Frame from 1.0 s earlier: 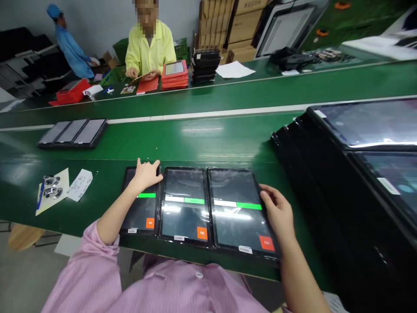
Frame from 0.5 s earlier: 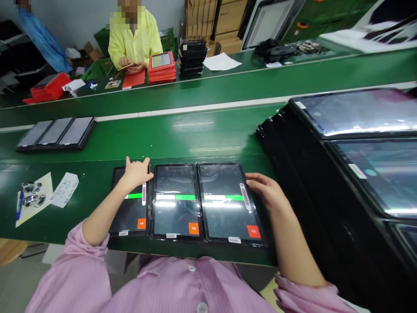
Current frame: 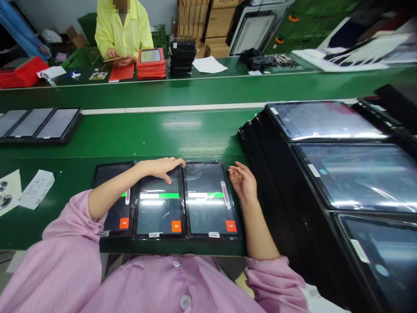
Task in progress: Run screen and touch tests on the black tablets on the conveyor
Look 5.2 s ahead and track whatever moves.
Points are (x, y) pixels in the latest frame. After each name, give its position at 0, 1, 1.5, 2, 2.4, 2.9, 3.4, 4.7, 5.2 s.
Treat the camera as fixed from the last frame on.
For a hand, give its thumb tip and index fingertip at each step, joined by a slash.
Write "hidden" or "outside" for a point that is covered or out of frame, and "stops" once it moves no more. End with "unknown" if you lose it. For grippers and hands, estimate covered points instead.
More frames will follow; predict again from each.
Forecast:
left hand: (169, 184)/(184, 169) (170, 183)/(180, 169) (155, 173)/(155, 165) (87, 212)/(89, 205) (89, 217)/(90, 208) (137, 240)/(138, 236) (123, 192)/(126, 183) (158, 169)/(162, 161) (184, 182)/(183, 171)
right hand: (236, 167)/(237, 164) (232, 167)/(233, 164) (231, 167)/(232, 163) (229, 169)/(231, 163) (229, 171)/(230, 164) (231, 168)/(233, 163) (203, 227)/(197, 223) (224, 171)/(225, 171) (225, 172)/(226, 171)

